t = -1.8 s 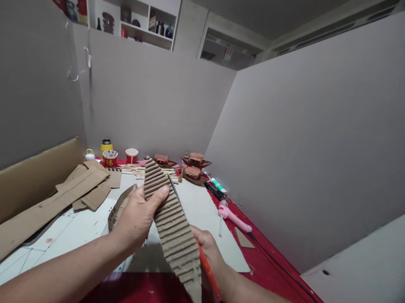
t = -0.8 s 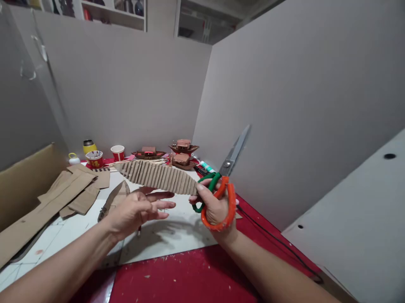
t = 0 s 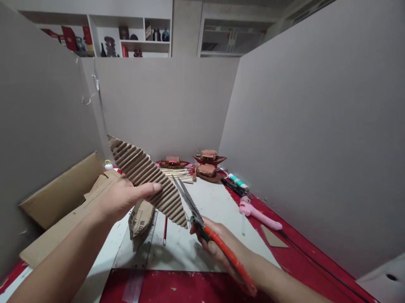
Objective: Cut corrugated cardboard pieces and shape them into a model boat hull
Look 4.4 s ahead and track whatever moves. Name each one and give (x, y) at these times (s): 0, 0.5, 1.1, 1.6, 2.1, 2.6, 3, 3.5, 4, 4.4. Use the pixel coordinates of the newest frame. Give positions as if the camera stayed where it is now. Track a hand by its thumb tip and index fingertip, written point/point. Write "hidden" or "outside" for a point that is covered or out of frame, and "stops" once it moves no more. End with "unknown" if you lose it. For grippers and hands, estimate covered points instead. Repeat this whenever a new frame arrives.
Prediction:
leaf-shaped corrugated cardboard piece: (147, 178) (153, 182) (153, 179) (154, 180) (156, 180) (155, 183) (157, 184) (157, 188) (163, 193) (162, 194)
left hand: (160, 186)/(158, 183) (168, 190)/(163, 187) (169, 189)/(163, 183) (169, 190)/(164, 185) (169, 189)/(165, 188) (169, 191)/(164, 189) (171, 192)/(168, 189) (165, 181)/(165, 180) (170, 185)/(168, 184) (167, 181)/(164, 181)
right hand: (204, 244)/(198, 241) (201, 247)/(200, 245) (200, 245)/(199, 246) (204, 248)/(196, 248) (204, 245)/(203, 253) (196, 243)/(205, 248) (196, 241)/(204, 248) (196, 243)/(208, 252) (196, 242)/(206, 251) (194, 240)/(205, 249)

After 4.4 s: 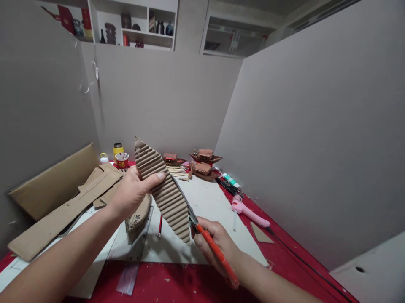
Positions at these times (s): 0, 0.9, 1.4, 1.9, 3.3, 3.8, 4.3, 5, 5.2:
leaf-shaped corrugated cardboard piece: (162, 189) (177, 210) (178, 210) (181, 222) (126, 191) (139, 182) (146, 209) (140, 206) (139, 209)
scissors with orange and green handles: (193, 219) (198, 221) (201, 225) (198, 223) (194, 202) (202, 221) stops
cardboard boat hull: (139, 217) (139, 217) (139, 217) (139, 217) (139, 217) (139, 217) (139, 217) (138, 207) (137, 208)
thin cardboard offcuts: hidden hidden hidden hidden (173, 212) (173, 219) (182, 230) stops
left hand: (168, 176)/(164, 176) (172, 179)/(171, 185) (171, 176)/(171, 179) (174, 180)/(176, 185) (125, 166)/(124, 176) (131, 174)/(128, 174) (153, 187)/(153, 188) (142, 196)/(144, 195) (141, 197)/(144, 195)
right hand: (191, 234)/(200, 243) (187, 236)/(194, 239) (193, 234)/(202, 245) (191, 238)/(197, 241) (193, 206)/(195, 202) (168, 211)/(165, 199) (162, 182)/(162, 179) (143, 183)/(152, 184) (143, 186)/(151, 190)

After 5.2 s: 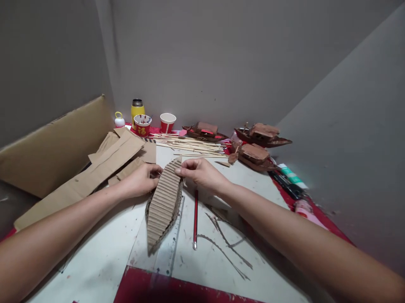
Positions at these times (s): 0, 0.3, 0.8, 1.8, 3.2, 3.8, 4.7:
leaf-shaped corrugated cardboard piece: (165, 200) (167, 201) (168, 204) (170, 221) (171, 217) (188, 191) (213, 167)
cardboard boat hull: (166, 209) (165, 210) (167, 212) (174, 225) (175, 219) (194, 194) (219, 172)
left hand: (168, 184)/(171, 181) (168, 179)/(171, 184) (169, 185)/(170, 183) (184, 187)/(185, 190) (187, 184)/(187, 183) (189, 195)/(189, 193) (185, 160)/(175, 156)
right hand: (172, 171)/(182, 176) (174, 176)/(184, 180) (175, 179)/(179, 171) (182, 183)/(182, 177) (185, 179)/(185, 179) (209, 165)/(208, 163) (253, 171)/(249, 163)

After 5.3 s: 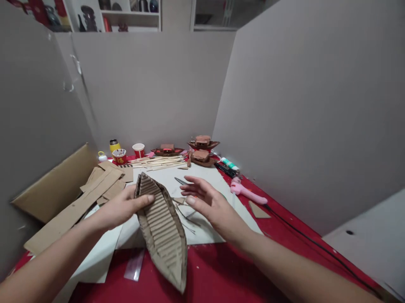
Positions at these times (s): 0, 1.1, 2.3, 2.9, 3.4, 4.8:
leaf-shaped corrugated cardboard piece: (163, 229) (182, 251) (173, 242) (175, 231) (186, 213) (185, 201)
cardboard boat hull: (163, 232) (184, 256) (175, 250) (178, 234) (187, 216) (185, 205)
left hand: (159, 197)/(160, 199) (185, 222)/(188, 220) (182, 217)/(182, 212) (177, 212)/(179, 201) (180, 221)/(184, 215) (169, 201)/(171, 206)
right hand: (184, 202)/(182, 182) (183, 219)/(182, 214) (186, 208)/(184, 197) (179, 218)/(178, 212) (190, 203)/(190, 197) (206, 192)/(210, 188)

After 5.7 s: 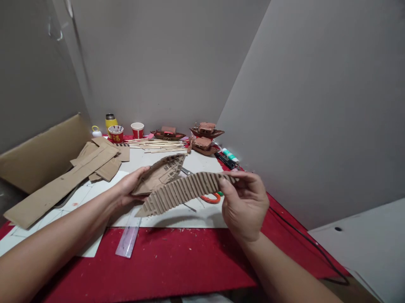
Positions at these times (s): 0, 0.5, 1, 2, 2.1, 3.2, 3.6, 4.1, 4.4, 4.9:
leaf-shaped corrugated cardboard piece: (186, 189) (186, 174) (142, 161) (126, 174) (125, 172) (125, 176) (130, 180) (133, 186) (132, 186) (115, 177)
scissors with orange and green handles: (208, 195) (208, 195) (208, 195) (210, 181) (207, 185) (186, 216) (186, 216) (185, 215) (185, 216) (189, 218)
cardboard boat hull: (159, 175) (142, 165) stops
left hand: (153, 169)/(158, 176) (128, 153)/(126, 150) (165, 176)/(166, 180) (149, 185)/(152, 186) (148, 185)/(151, 186) (150, 187)/(154, 187) (149, 188)/(156, 187) (152, 192)/(157, 195) (151, 193)/(156, 197) (144, 187)/(146, 189)
right hand: (221, 178)/(229, 176) (220, 168)/(224, 168) (181, 195)/(180, 192) (202, 194)/(212, 199) unknown

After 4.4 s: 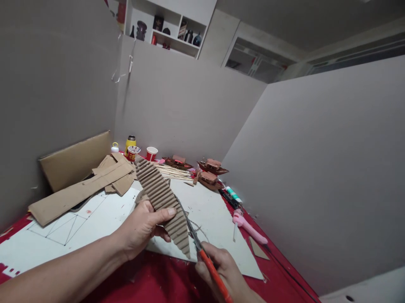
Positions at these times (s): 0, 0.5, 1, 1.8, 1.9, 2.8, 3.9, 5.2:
leaf-shaped corrugated cardboard piece: (162, 200) (151, 190) (151, 189) (156, 196) (156, 196) (161, 205) (168, 212) (173, 269)
scissors with orange and green handles: (197, 243) (202, 247) (204, 249) (203, 246) (203, 247) (202, 248) (204, 246) (228, 236)
left hand: (181, 210)/(179, 216) (175, 203)/(172, 206) (178, 205)/(174, 211) (179, 210)/(178, 213) (180, 211)/(178, 213) (177, 205)/(174, 207) (177, 206)/(178, 210) (179, 210)/(170, 207)
right hand: (195, 258)/(206, 269) (200, 268)/(203, 271) (199, 267)/(211, 270) (198, 264)/(210, 268) (198, 266)/(211, 270) (197, 267)/(207, 271) (196, 258)/(208, 271) (224, 247)/(207, 248)

